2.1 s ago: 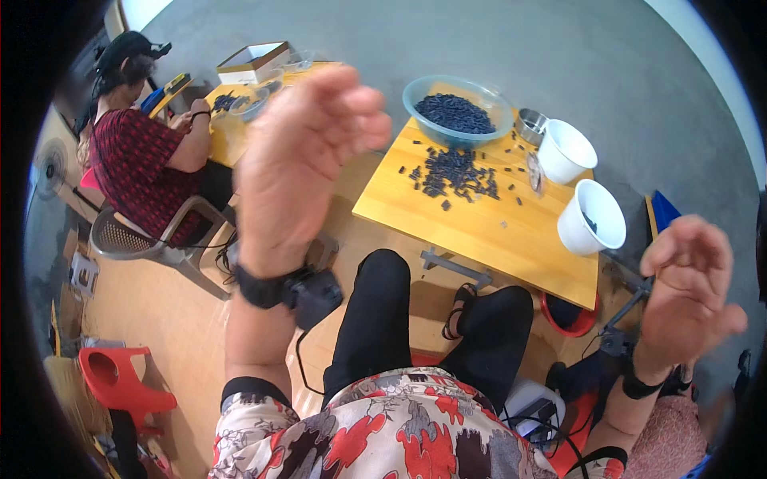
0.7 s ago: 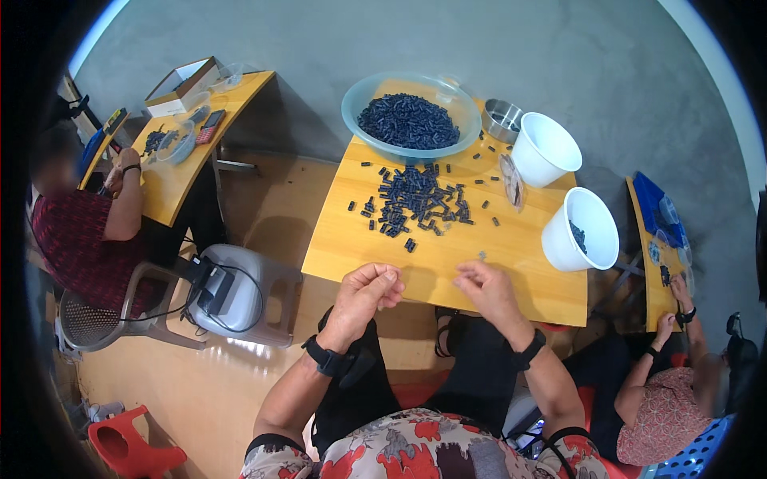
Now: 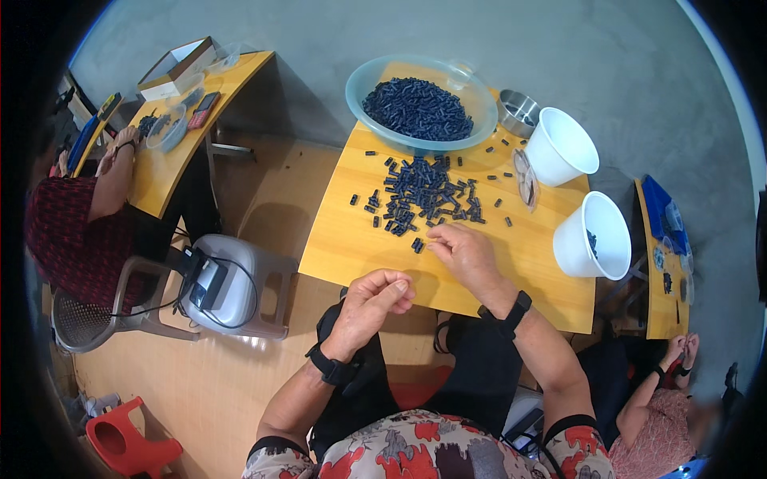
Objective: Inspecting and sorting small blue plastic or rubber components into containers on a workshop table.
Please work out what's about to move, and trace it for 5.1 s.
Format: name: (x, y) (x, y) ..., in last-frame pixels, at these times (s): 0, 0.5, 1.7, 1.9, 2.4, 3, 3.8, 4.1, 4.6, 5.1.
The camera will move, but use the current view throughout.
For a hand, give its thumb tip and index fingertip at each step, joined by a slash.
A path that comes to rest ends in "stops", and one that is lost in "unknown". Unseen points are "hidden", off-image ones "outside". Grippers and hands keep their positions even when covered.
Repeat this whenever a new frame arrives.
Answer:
small dark blue plastic component: (417, 245) (417, 245) (435, 266) (428, 289) (434, 334) (436, 327) (445, 326) (464, 349) (470, 386) (467, 403)
left hand: (401, 284)/(408, 283) (385, 270)/(393, 266) (400, 290)/(405, 278) (414, 298)/(417, 288) (427, 328)/(432, 328) (431, 330)/(435, 324) (434, 329)/(439, 319) (447, 350)/(457, 335) (449, 379)/(463, 364) (451, 394)/(465, 380)
right hand: (433, 245)/(435, 236) (423, 249)/(427, 241) (440, 272)/(444, 269) (439, 293)/(442, 288) (471, 304)/(474, 296) (491, 259)/(494, 252) (496, 284)/(494, 276) (489, 336)/(491, 326) (478, 376)/(481, 367) (473, 389)/(477, 382)

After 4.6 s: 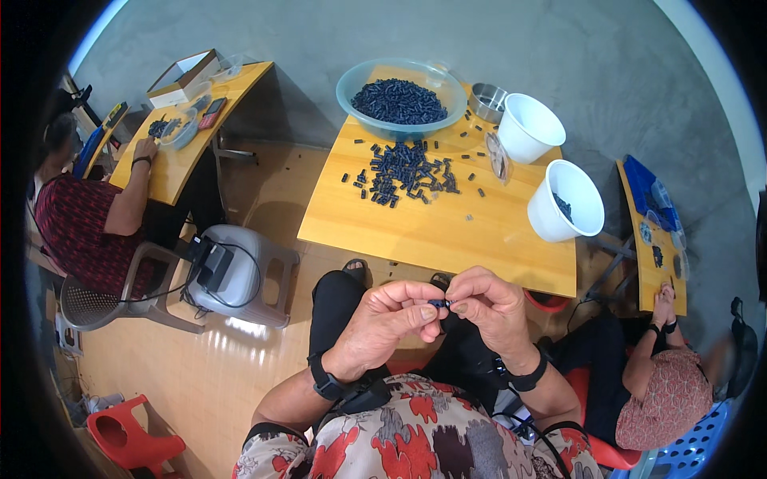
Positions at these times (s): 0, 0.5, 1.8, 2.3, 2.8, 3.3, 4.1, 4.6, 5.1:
small dark blue plastic component: (439, 304) (439, 318) (424, 314) (416, 294) (410, 279) (405, 276) (414, 286) (426, 315) (427, 314)
left hand: (425, 311)/(437, 298) (427, 326)/(440, 313) (417, 319)/(428, 315) (411, 301)/(421, 301) (402, 284)/(412, 285) (396, 280)/(407, 281) (403, 291)/(415, 288) (416, 321)/(428, 318) (421, 323)/(431, 315)
right hand: (452, 309)/(453, 298) (449, 322)/(451, 314) (435, 319)/(434, 310) (425, 299)/(425, 291) (452, 218)/(453, 211) (446, 181)/(442, 176) (431, 285)/(426, 279) (442, 316)/(439, 312) (446, 313)/(439, 309)

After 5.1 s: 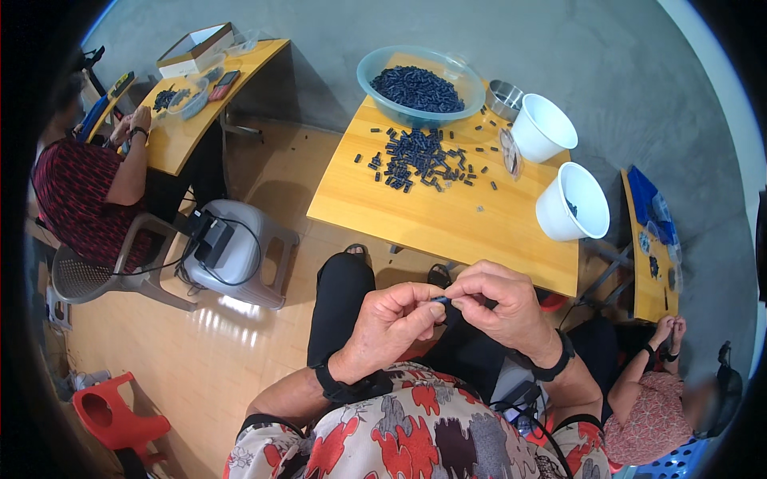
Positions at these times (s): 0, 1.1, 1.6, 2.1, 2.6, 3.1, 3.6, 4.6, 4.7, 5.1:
left hand: (434, 309)/(444, 301) (433, 317)/(444, 317) (433, 318)/(444, 317) (433, 307)/(446, 306) (429, 305)/(443, 305) (431, 303)/(446, 312) (423, 298)/(442, 310) (429, 312)/(447, 312) (430, 313)/(448, 314) (432, 317)/(448, 323)
right hand: (460, 300)/(455, 295) (466, 307)/(462, 303) (450, 312)/(448, 306) (452, 307)/(455, 289) (441, 312)/(447, 294) (431, 312)/(444, 290) stops

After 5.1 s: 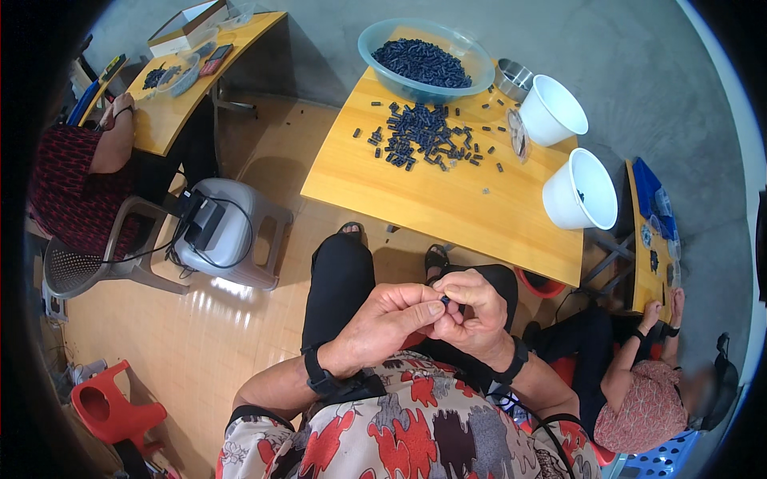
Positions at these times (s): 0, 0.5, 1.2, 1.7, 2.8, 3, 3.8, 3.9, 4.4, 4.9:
small dark blue plastic component: (445, 299) (444, 300) (443, 295) (446, 299) (441, 303) (442, 303) (442, 297) (441, 297) (441, 293) (596, 196)
left hand: (437, 308)/(453, 314) (438, 302)/(453, 313) (430, 301)/(447, 296) (436, 309)/(448, 309) (429, 304)/(446, 312) (431, 305)/(449, 314) (433, 296)/(445, 304) (432, 296)/(446, 304) (429, 294)/(445, 298) (437, 282)/(448, 284)
right hand: (434, 307)/(448, 293) (435, 306)/(446, 289) (437, 306)/(447, 283) (452, 305)/(442, 290) (435, 308)/(441, 284) (434, 310)/(441, 285) (433, 304)/(441, 281) (434, 304)/(441, 282) (436, 301)/(441, 273) (590, 205)/(597, 191)

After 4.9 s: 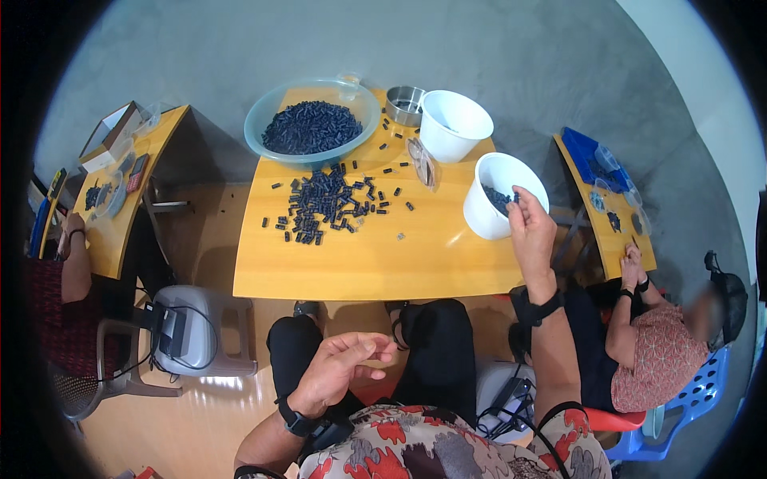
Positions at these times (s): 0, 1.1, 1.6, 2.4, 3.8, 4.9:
small dark blue plastic component: (410, 206) (410, 206) (406, 221) (370, 309) (348, 329) (345, 331)
left hand: (369, 344)/(383, 342) (355, 333)/(369, 335) (352, 330)/(366, 330) (361, 330)/(367, 313) (350, 337)/(355, 330) (346, 338)/(352, 328)
right hand: (513, 209)/(516, 192) (417, 220)/(414, 203) (411, 227)/(411, 222) (384, 315)/(382, 304) (412, 241)/(411, 236) (390, 272)/(386, 272)

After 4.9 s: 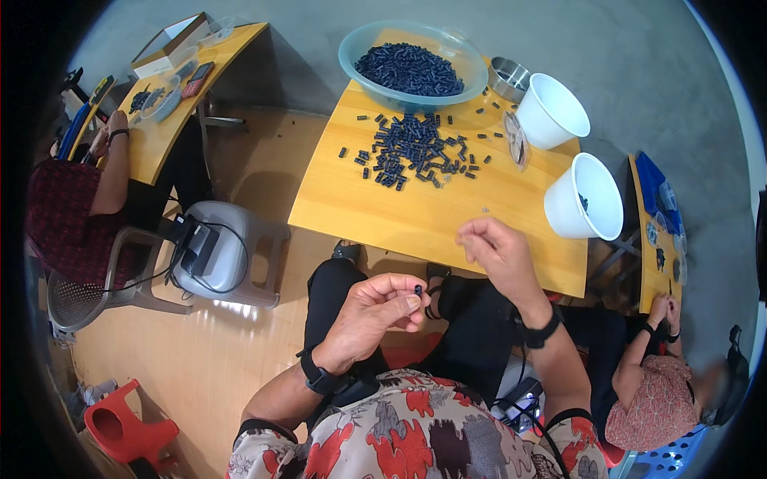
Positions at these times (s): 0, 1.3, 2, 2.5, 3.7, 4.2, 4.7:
small dark blue plastic component: (418, 291) (450, 347) (444, 343) (433, 334) (418, 295) hidden hidden
left hand: (411, 299)/(420, 289) (437, 350)/(451, 342) (431, 351)/(446, 339) (424, 339)/(436, 330) (406, 303)/(417, 295) unknown
right hand: (469, 240)/(464, 239) (463, 346)/(458, 345) (451, 343)/(455, 336) (445, 335)/(446, 332) (477, 191)/(479, 174) (450, 181)/(446, 165) (443, 172)/(439, 164)

